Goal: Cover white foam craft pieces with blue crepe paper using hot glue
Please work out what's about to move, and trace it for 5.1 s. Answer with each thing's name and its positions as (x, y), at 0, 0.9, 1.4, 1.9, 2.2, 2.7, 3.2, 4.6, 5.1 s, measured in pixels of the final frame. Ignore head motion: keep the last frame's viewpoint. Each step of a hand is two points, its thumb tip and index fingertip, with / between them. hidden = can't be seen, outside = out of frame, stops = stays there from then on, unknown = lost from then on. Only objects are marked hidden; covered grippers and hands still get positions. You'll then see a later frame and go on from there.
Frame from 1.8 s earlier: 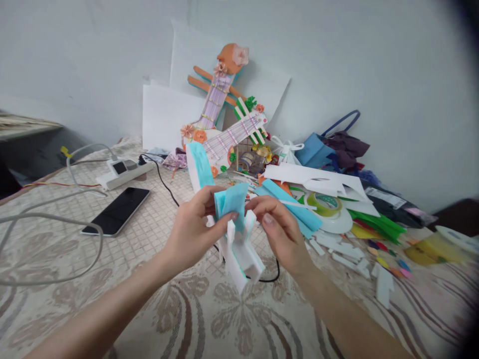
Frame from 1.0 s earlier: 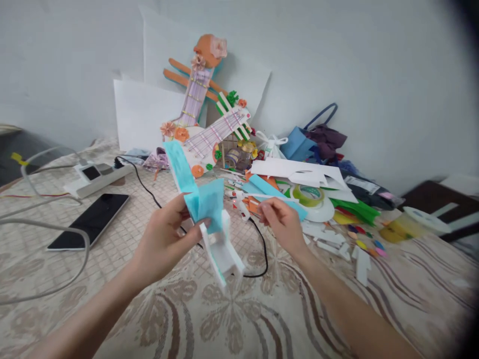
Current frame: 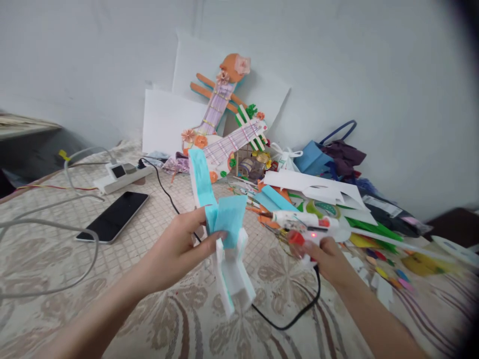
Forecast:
white foam guitar with blue crepe paper: (222, 223) (218, 224) (221, 227) (223, 223) (224, 222) (223, 225) (224, 223) (234, 218) (236, 202)
white hot glue gun: (305, 225) (290, 246) (293, 231) (294, 245) (291, 246) (291, 246) (292, 243) (333, 274) (376, 268)
left hand: (223, 234)/(224, 237) (218, 236)/(231, 218) (232, 254)/(243, 216) (232, 239)/(251, 239) (235, 236)/(245, 240) (224, 250)/(245, 243) (226, 248)/(243, 237) (240, 240)/(253, 226) (249, 221)/(248, 217)
right hand: (299, 240)/(293, 252) (291, 267)/(290, 273) (298, 247)/(285, 258) (297, 264)/(284, 273) (292, 265)/(291, 278) (290, 264)/(289, 274) (290, 260)/(285, 265) (328, 292)/(319, 298) (366, 287)/(339, 284)

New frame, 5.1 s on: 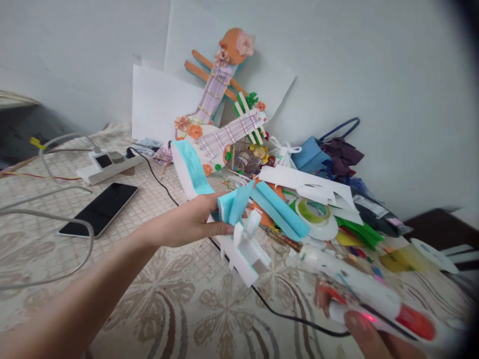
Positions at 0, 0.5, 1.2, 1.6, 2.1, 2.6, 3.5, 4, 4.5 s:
white foam guitar with blue crepe paper: (226, 207) (217, 195) (211, 193) (210, 193) (209, 193) (209, 193) (225, 198) (228, 201) (228, 201)
white hot glue gun: (358, 289) (304, 285) (289, 266) (284, 261) (290, 263) (297, 267) (269, 213) (250, 202) (251, 207)
left hand: (238, 229)/(238, 224) (265, 214)/(260, 204) (260, 213)/(259, 208) (259, 213)/(259, 209) (259, 213)/(259, 209) (258, 212)/(261, 208) (232, 213)/(237, 212) (233, 222)/(237, 212) (229, 216)/(230, 216)
right hand: (345, 304)/(320, 295) (294, 301)/(284, 297) (282, 281)/(279, 278) (277, 274)/(272, 270) (281, 275)/(276, 272) (288, 284)/(283, 281) (264, 219)/(261, 224) (247, 216)/(247, 209) (247, 220)/(249, 208)

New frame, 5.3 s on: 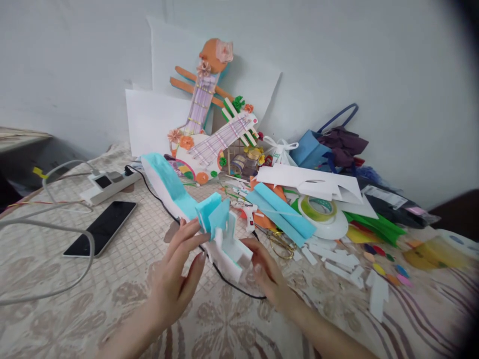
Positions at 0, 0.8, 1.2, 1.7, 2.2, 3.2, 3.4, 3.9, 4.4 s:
white foam guitar with blue crepe paper: (208, 216) (207, 219) (205, 220) (200, 228) (178, 225) (174, 233) (173, 233) (174, 236) (179, 234)
left hand: (197, 255)/(209, 239) (197, 261)/(213, 245) (195, 261)/(209, 243) (182, 267)/(197, 248) (160, 266)/(175, 250) (159, 259)/(177, 251) (159, 260)/(177, 254) (165, 265)/(181, 263) (168, 263)/(181, 261)
right hand: (257, 266)/(239, 246) (249, 266)/(235, 253) (248, 271)/(234, 257) (239, 264)/(223, 257) (209, 246)/(201, 240) (186, 226)/(191, 232) (191, 231)/(194, 236) (195, 244)/(189, 247) (201, 251)/(194, 249)

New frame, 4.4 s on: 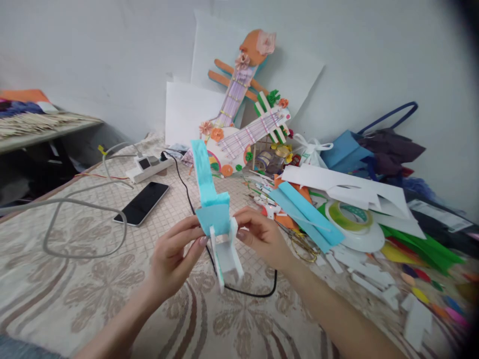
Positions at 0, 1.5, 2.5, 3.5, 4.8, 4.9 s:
white foam guitar with blue crepe paper: (216, 214) (219, 214) (222, 214) stops
left hand: (205, 238)/(216, 239) (208, 239)/(219, 240) (207, 246)/(223, 244) (208, 248)/(221, 248) (210, 250)/(220, 240) (211, 251)/(218, 242)
right hand: (236, 232)/(229, 230) (234, 232)/(230, 236) (239, 233)/(235, 237) (241, 236)/(236, 239) (247, 246)/(233, 240) (244, 248)/(232, 241)

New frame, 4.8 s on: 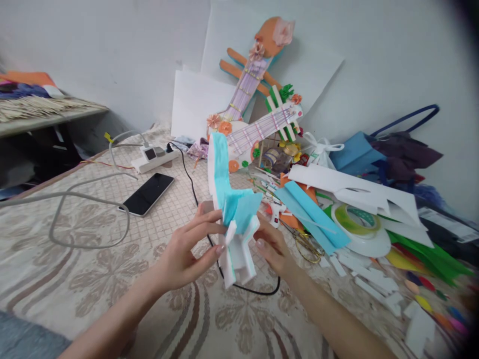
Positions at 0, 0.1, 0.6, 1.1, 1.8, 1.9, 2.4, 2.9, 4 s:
left hand: (217, 245)/(228, 236) (218, 246)/(226, 238) (219, 245)/(229, 243) (220, 248)/(219, 235) (221, 240)/(213, 237) (220, 240)/(214, 237) (221, 238)/(219, 232) (221, 237)/(218, 231) (221, 232)/(214, 222)
right hand: (256, 244)/(241, 237) (253, 246)/(240, 237) (252, 248)/(243, 240) (245, 250)/(243, 246) (244, 246)/(240, 243) (244, 246)/(241, 243) (246, 242)/(244, 242) (246, 240)/(246, 239) (244, 247)/(245, 232)

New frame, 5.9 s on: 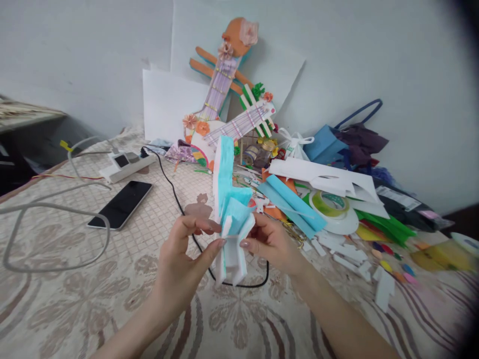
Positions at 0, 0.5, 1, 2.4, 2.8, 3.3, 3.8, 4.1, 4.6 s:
left hand: (217, 238)/(208, 232) (218, 240)/(209, 232) (219, 239)/(209, 231) (221, 223)/(207, 208) (216, 221)/(208, 209) (203, 214)/(199, 211) (208, 220)/(192, 208) (207, 221)/(193, 207) (205, 213)/(195, 207)

